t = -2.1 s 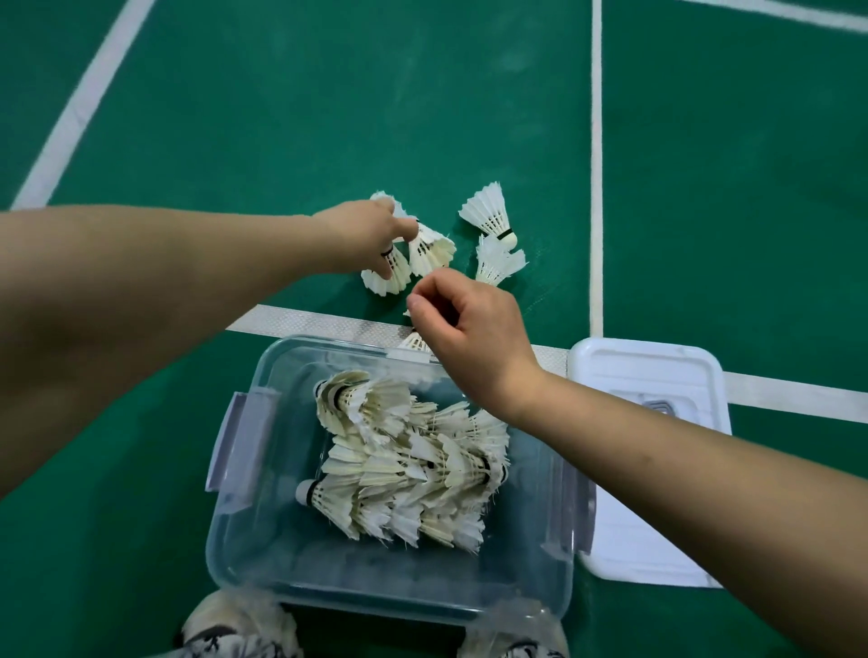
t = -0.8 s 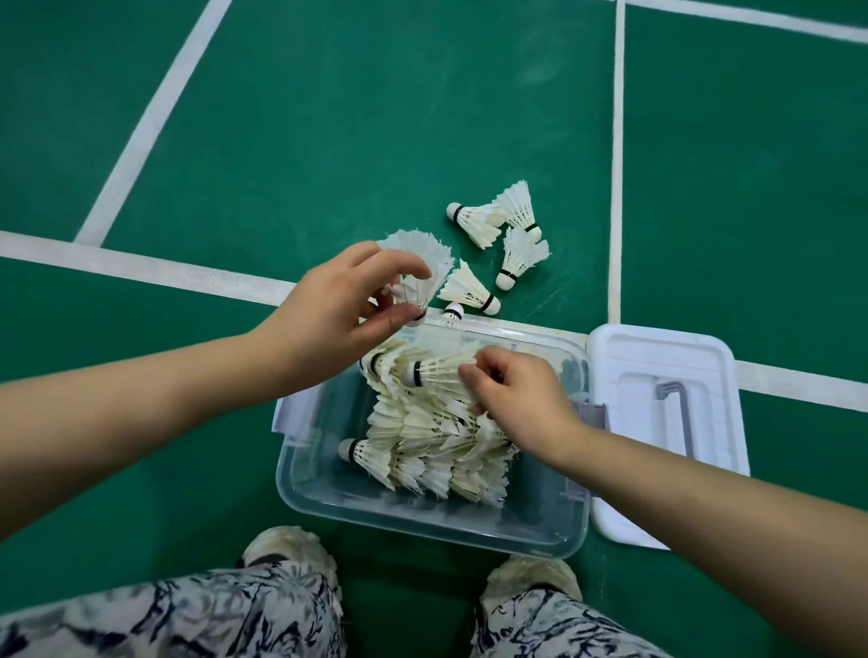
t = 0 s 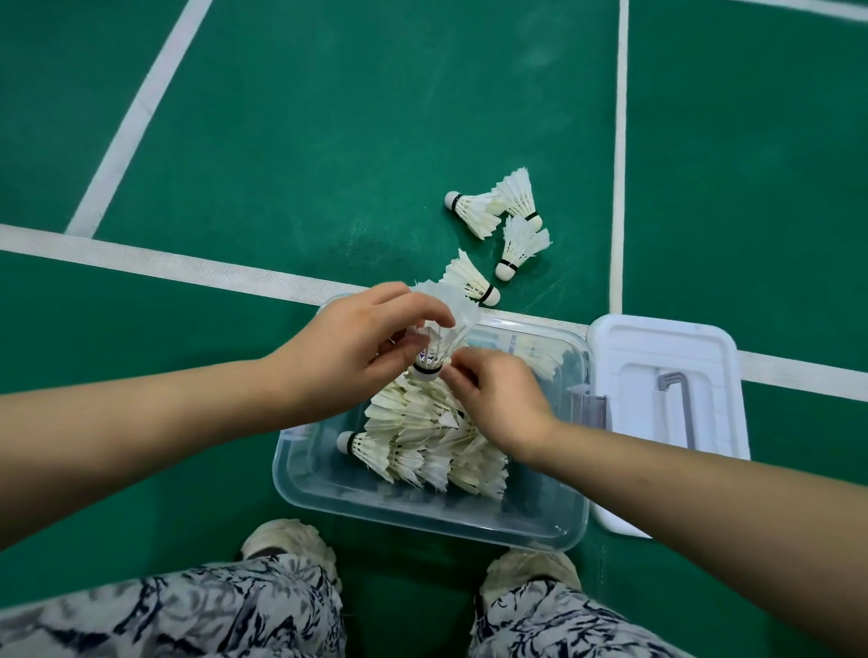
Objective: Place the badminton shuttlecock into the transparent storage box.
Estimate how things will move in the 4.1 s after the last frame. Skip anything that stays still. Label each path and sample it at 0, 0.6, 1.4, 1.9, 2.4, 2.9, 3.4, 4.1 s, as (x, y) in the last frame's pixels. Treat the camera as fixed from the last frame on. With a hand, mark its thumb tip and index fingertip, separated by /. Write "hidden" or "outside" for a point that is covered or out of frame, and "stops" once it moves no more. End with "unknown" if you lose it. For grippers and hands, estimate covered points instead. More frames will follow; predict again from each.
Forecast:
white feather shuttlecock: (441, 326) (443, 353) (487, 359) (455, 366) (448, 365) (453, 368) (454, 368) (464, 368)
white feather shuttlecock: (519, 247) (519, 247) (519, 247) (519, 247) (519, 247) (527, 254) (511, 282) (523, 279)
left hand: (431, 337)/(456, 320) (440, 345)/(467, 335) (434, 343)/(470, 321) (467, 252)/(479, 215) (497, 284)/(530, 196) (477, 270)/(519, 259) (488, 275)/(502, 278) (481, 289)/(493, 293)
right hand: (440, 364)/(457, 387) (469, 357)/(494, 347) (500, 359)/(503, 388) (468, 355)/(497, 395) (476, 320)/(505, 361) (483, 336)/(521, 382) (492, 352)/(523, 394) (537, 286)/(561, 249)

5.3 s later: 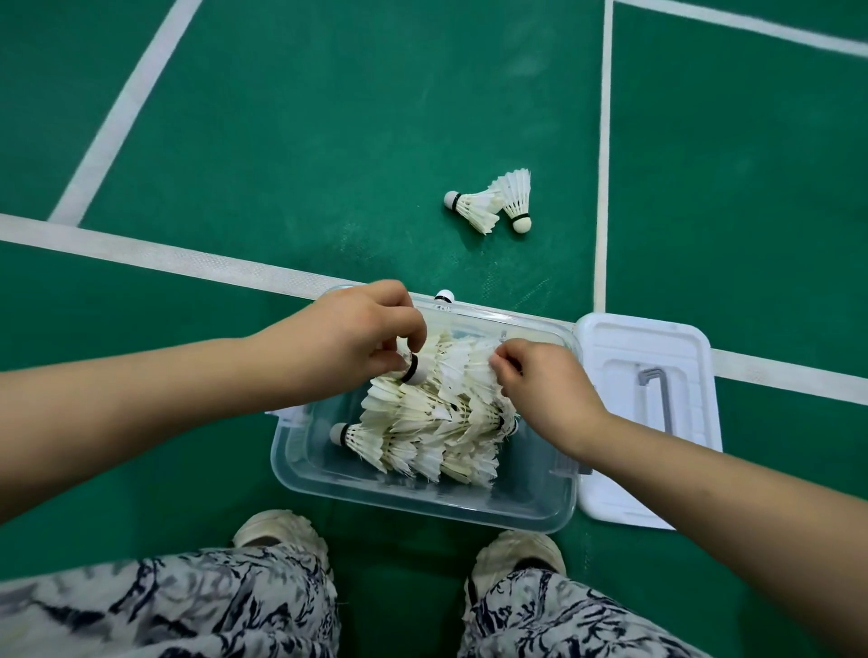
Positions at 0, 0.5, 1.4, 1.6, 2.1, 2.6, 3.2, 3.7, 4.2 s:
white feather shuttlecock: (429, 365) (426, 357) (401, 433) (388, 444) (348, 454) stops
left hand: (404, 359)/(414, 346) (398, 350)/(410, 332) (415, 412)/(440, 404) (396, 402)/(435, 358) (374, 363)/(411, 357) (422, 324)/(434, 320) (459, 293)/(463, 264) (457, 299)/(452, 291) (464, 292)/(463, 291)
right hand: (493, 349)/(495, 367) (483, 338)/(495, 322) (406, 432)/(404, 417) (392, 435)/(391, 428) (377, 467)/(365, 448) (386, 423)/(385, 428) (497, 260)/(490, 272) (532, 270)/(524, 286) (546, 286)/(541, 301)

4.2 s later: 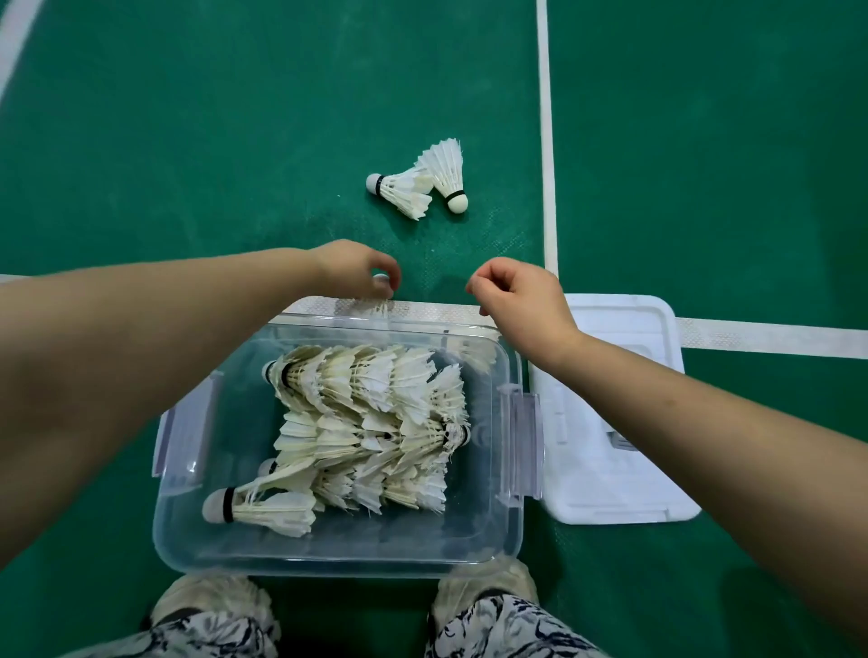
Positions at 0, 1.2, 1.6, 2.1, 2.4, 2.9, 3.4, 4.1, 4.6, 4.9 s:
white feather shuttlecock: (372, 301) (438, 248) (440, 222) (280, 377) (256, 378) (247, 386) (247, 436) (270, 488) (265, 480) (280, 466)
white feather shuttlecock: (472, 347) (481, 306) (502, 253) (406, 437) (358, 484) (328, 493) (327, 503) stops
left hand: (394, 291)/(395, 288) (469, 259)/(460, 214) (468, 247)/(475, 178) (331, 401)/(354, 321) (308, 374)/(318, 308) (296, 375)/(300, 318) (294, 420)/(299, 375) (302, 468)/(301, 431) (304, 454)/(295, 420) (320, 445)/(313, 398)
right hand: (477, 278)/(474, 295) (483, 276)/(487, 285) (505, 221)/(516, 208) (406, 381)/(418, 342) (362, 455)/(355, 429) (328, 457)/(325, 452) (335, 475)/(328, 472) (344, 496)/(330, 502) (345, 496)/(319, 501) (341, 485)/(338, 481)

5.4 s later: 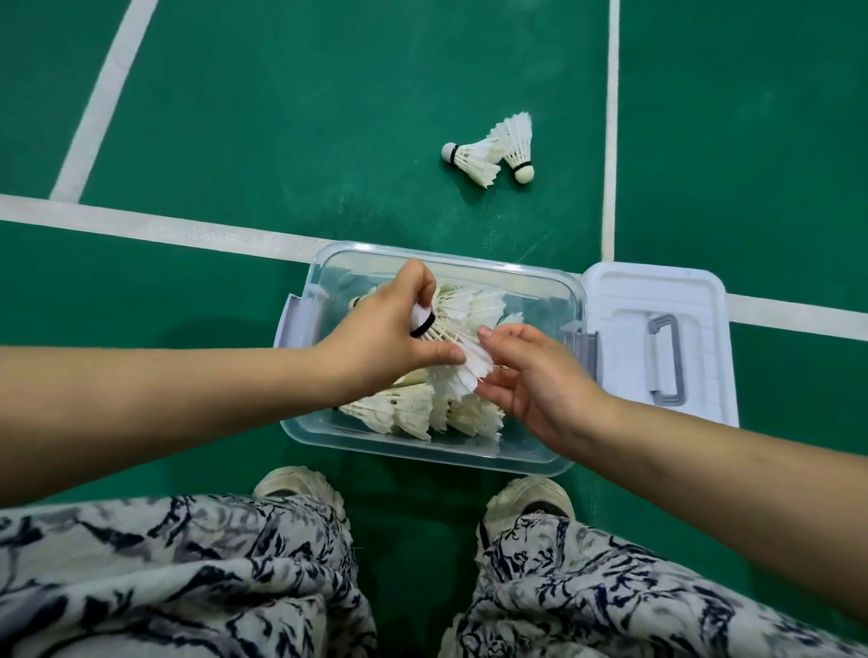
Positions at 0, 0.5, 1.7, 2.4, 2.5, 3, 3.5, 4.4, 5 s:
white feather shuttlecock: (449, 346) (473, 412) (434, 408) stops
white feather shuttlecock: (517, 145) (517, 145) (517, 145) (517, 145) (517, 145) (517, 145) (508, 135) (522, 197) (531, 230)
white feather shuttlecock: (473, 159) (473, 159) (473, 159) (473, 159) (473, 159) (477, 161) (486, 173) (475, 189) (468, 183)
left hand: (467, 348)/(429, 300) (442, 407)/(446, 375) (429, 396)/(444, 370) (455, 201)/(457, 200) (456, 187)/(455, 186) (459, 174)/(483, 150) (472, 173)/(478, 170) (480, 189)/(467, 186) (473, 196)/(451, 191)
right hand: (472, 330)/(487, 336) (482, 375)/(477, 371) (445, 405)/(453, 398) (472, 203)/(487, 208) (478, 188)/(486, 190) (501, 140)/(506, 128) (518, 152)/(520, 123) (534, 169)/(515, 162) (539, 230)/(550, 232)

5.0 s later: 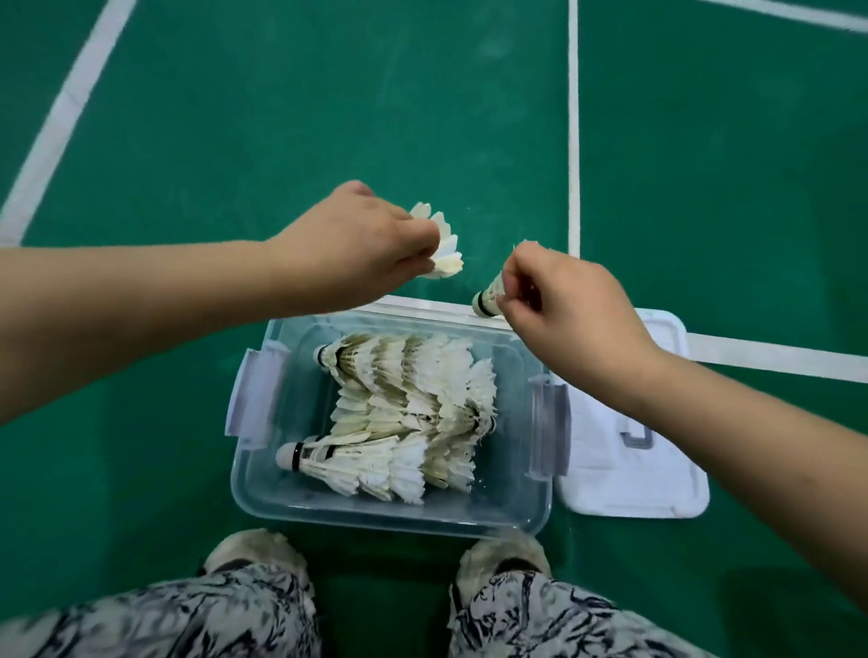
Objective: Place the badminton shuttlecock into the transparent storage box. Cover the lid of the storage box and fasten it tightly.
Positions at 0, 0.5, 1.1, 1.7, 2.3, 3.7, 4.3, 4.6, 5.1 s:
white feather shuttlecock: (495, 297) (467, 458) (422, 467) (440, 476) stops
white feather shuttlecock: (433, 243) (421, 376) (420, 412) (460, 422) (493, 448) (465, 476) (471, 480) stops
left hand: (437, 259)/(415, 250) (417, 394)/(396, 380) (418, 421)/(405, 403) (464, 426)/(450, 410) (450, 426)/(485, 381) (447, 380)/(468, 379) (605, 379)/(616, 365) (602, 377)/(612, 367) (596, 383)/(609, 371)
right hand: (504, 292)/(515, 297) (486, 442)/(489, 452) (462, 468)/(442, 481) (444, 440)/(457, 413) (491, 448)/(504, 454) (489, 458)/(486, 482) (628, 381)/(613, 395) (655, 398)/(652, 393) (620, 414)/(617, 397)

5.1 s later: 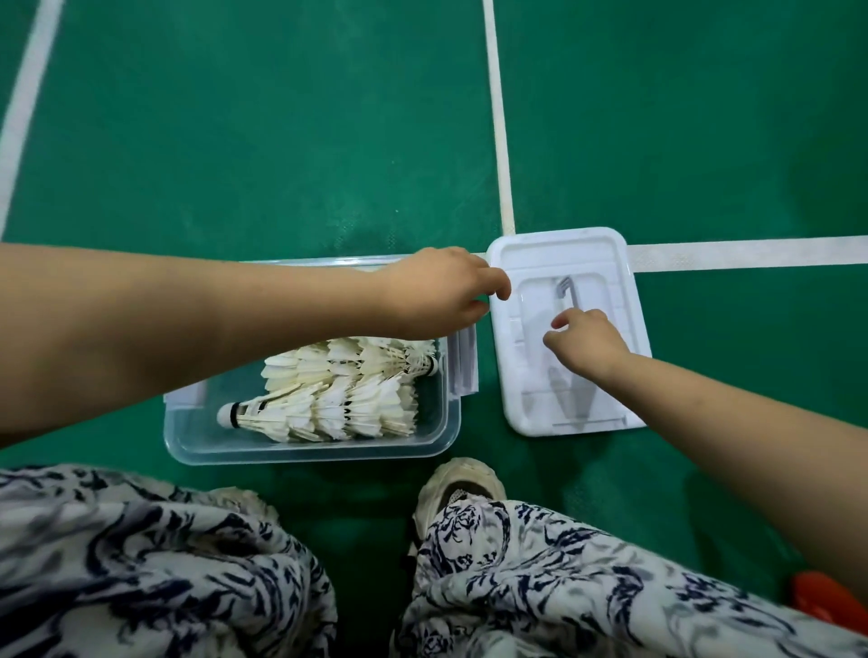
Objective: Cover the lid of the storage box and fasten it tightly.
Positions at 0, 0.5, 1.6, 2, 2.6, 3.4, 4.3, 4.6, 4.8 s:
white box lid with gray handle: (567, 330) (570, 331) (373, 302) (341, 313) (314, 374) (329, 359) (338, 351) (348, 333) (361, 316)
transparent storage box: (319, 362) (319, 362) (319, 362) (319, 362) (319, 362) hidden (324, 364) (334, 345) (348, 330)
left hand: (486, 296)/(508, 284) (483, 300)/(503, 291) (293, 278)/(322, 278) (243, 314)/(269, 312) (211, 346)/(233, 297) (224, 318)/(209, 257) (217, 314)/(197, 340) (216, 298)/(202, 332) (224, 283)/(221, 311)
right hand: (553, 333)/(556, 318) (568, 322)/(565, 315) (374, 281)/(354, 292) (350, 288)/(333, 300) (302, 367)/(310, 378) (348, 339)/(334, 320) (426, 312)/(455, 322) (440, 281)/(470, 295) (452, 264)/(478, 279)

